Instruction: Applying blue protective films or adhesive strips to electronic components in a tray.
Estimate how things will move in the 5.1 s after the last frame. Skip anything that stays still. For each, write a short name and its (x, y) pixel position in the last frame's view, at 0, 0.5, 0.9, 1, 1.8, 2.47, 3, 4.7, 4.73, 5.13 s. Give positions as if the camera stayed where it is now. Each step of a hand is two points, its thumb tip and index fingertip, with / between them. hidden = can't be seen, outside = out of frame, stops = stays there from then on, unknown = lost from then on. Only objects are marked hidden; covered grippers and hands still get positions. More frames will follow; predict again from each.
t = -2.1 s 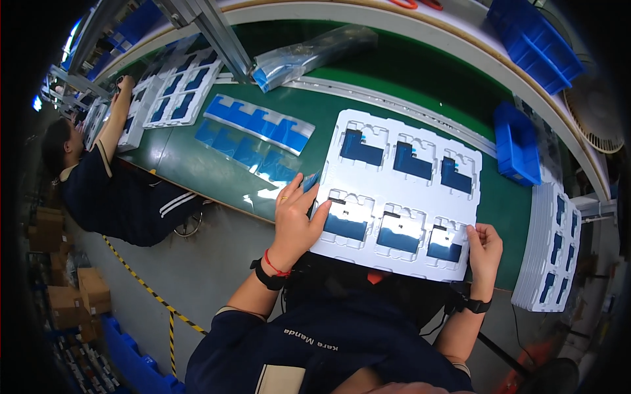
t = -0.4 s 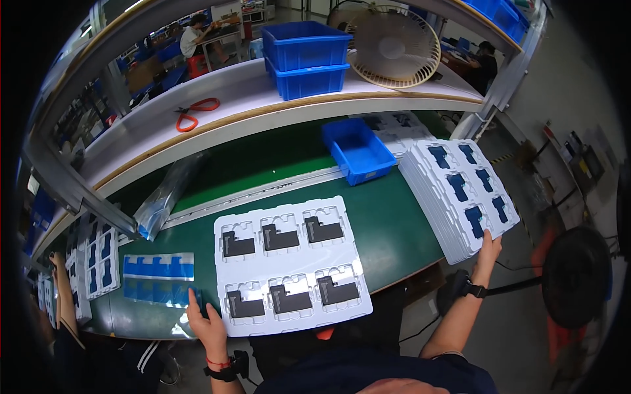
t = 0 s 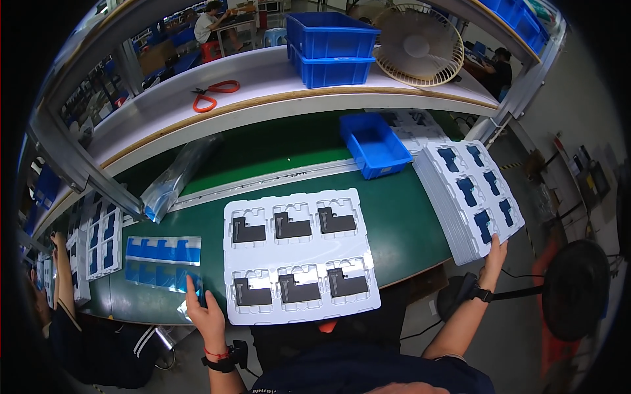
blue protective film piece: (200, 289) (207, 281) (294, 283) (297, 287) (340, 252) (304, 287) (331, 234) (333, 222) stops
clear backing liner: (200, 292) (208, 286) (297, 283) (300, 285) (282, 281) (283, 315) (289, 320) (286, 332) stops
left hand: (206, 296)/(188, 277) (218, 297)/(187, 274) (301, 296)/(282, 263) (309, 300)/(292, 265) (283, 297)/(276, 268) (303, 291)/(316, 303) (303, 291)/(304, 270) stops
right hand: (494, 236)/(499, 229) (472, 242)/(489, 236) (312, 308)/(309, 299) (317, 302)/(315, 294) (370, 249)/(368, 250) (339, 293)/(330, 278) (353, 233)/(356, 234) (354, 218)/(356, 221) stops

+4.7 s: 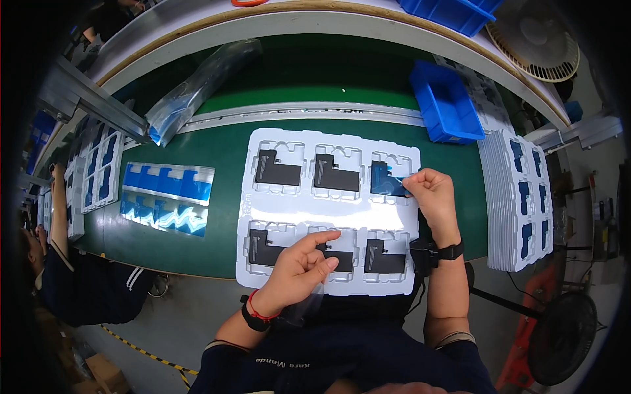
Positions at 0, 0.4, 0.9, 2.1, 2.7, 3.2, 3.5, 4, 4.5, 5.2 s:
clear strip of blue films: (164, 214) (164, 214) (164, 214) (164, 214) (160, 207) (165, 161) (255, 104) (309, 161) (356, 143) (343, 157)
left hand: (334, 263)/(338, 236) (334, 261)/(337, 234) (336, 260)/(339, 233) (195, 219)/(171, 210) (188, 220)/(177, 215) (143, 164)/(148, 144) (244, 126)/(270, 115) (331, 183)/(350, 183) (339, 186)/(340, 133) (337, 196)/(339, 190)
right hand: (405, 181)/(406, 185) (403, 183)/(407, 185) (421, 194)/(434, 177) (464, 275)/(463, 271) (429, 272)/(429, 269) (443, 270)/(442, 269) (453, 275)/(451, 260) (351, 197)/(353, 153) (389, 160)/(394, 151) (371, 196)/(382, 179)

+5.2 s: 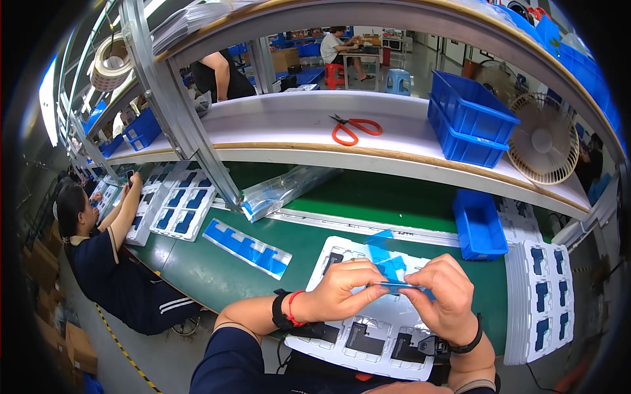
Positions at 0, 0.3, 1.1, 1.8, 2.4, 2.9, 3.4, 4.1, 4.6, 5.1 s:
clear strip of blue films: (390, 264) (388, 269) (395, 270) (398, 255) stops
left hand: (382, 290)/(385, 287) (383, 294)/(378, 291) (385, 287)/(382, 278) (380, 267)/(381, 268) stops
right hand: (404, 291)/(412, 279) (405, 292)/(412, 282) (421, 275)/(435, 271) (421, 241)/(421, 242) stops

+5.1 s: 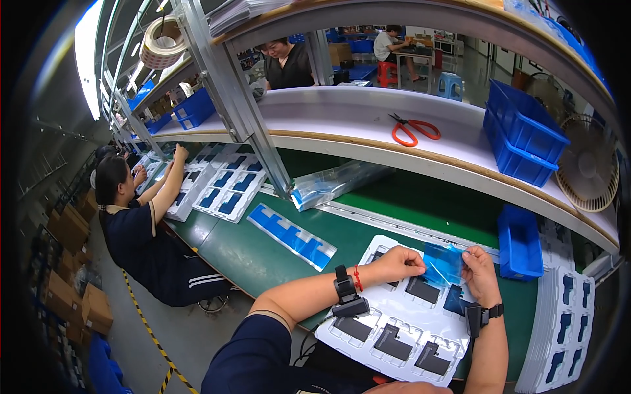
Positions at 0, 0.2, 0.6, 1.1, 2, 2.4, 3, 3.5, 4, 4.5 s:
clear strip of blue films: (443, 264) (441, 263) (441, 262) (442, 252) (406, 236) (419, 244) (422, 245) (384, 224) (395, 242) (396, 240)
blue protective film piece: hidden hidden hidden hidden (458, 258) (437, 264) (436, 264) (429, 285) stops
left hand: (422, 273)/(422, 273) (421, 272)/(421, 272) (421, 276)/(421, 273) (417, 247)/(418, 242) (403, 243)/(412, 220) (423, 264)/(424, 260) (428, 266)/(425, 269) (386, 235)/(399, 219) (391, 256)/(404, 252) (391, 257)/(404, 252)
right hand: (464, 253)/(466, 254) (463, 253)/(465, 253) (464, 252)/(465, 253) (468, 253)/(472, 253) (469, 265)/(472, 261) (440, 276)/(452, 242) (443, 270)/(445, 270) (444, 285)/(446, 289) (440, 291)/(441, 294) (439, 292)/(440, 294)

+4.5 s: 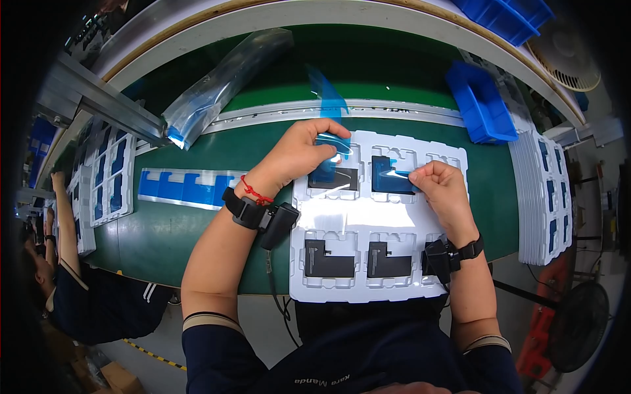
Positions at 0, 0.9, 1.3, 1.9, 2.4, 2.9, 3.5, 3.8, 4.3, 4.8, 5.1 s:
clear strip of blue films: (331, 128) (332, 125) (332, 123) (335, 124) (339, 127) (366, 145) (372, 147) (373, 139) (373, 142) (344, 128) (351, 136)
left hand: (333, 152)/(347, 140) (332, 153)/(346, 142) (333, 153)/(347, 141) (336, 156)/(349, 142) (341, 163)/(356, 151) (359, 193)/(379, 175) (367, 194)/(385, 176) (367, 187)/(385, 169) (367, 190)/(386, 170) (347, 160)/(360, 137) (350, 165)/(363, 139)
right hand: (412, 177)/(413, 180) (409, 178)/(410, 180) (406, 181)/(410, 180) (431, 185)/(435, 161) (412, 196)/(410, 179) (416, 185)/(416, 184) (408, 176)/(415, 157) (412, 172)/(413, 159) (406, 182)/(412, 180) (410, 169)/(413, 174) (411, 171)/(416, 176)

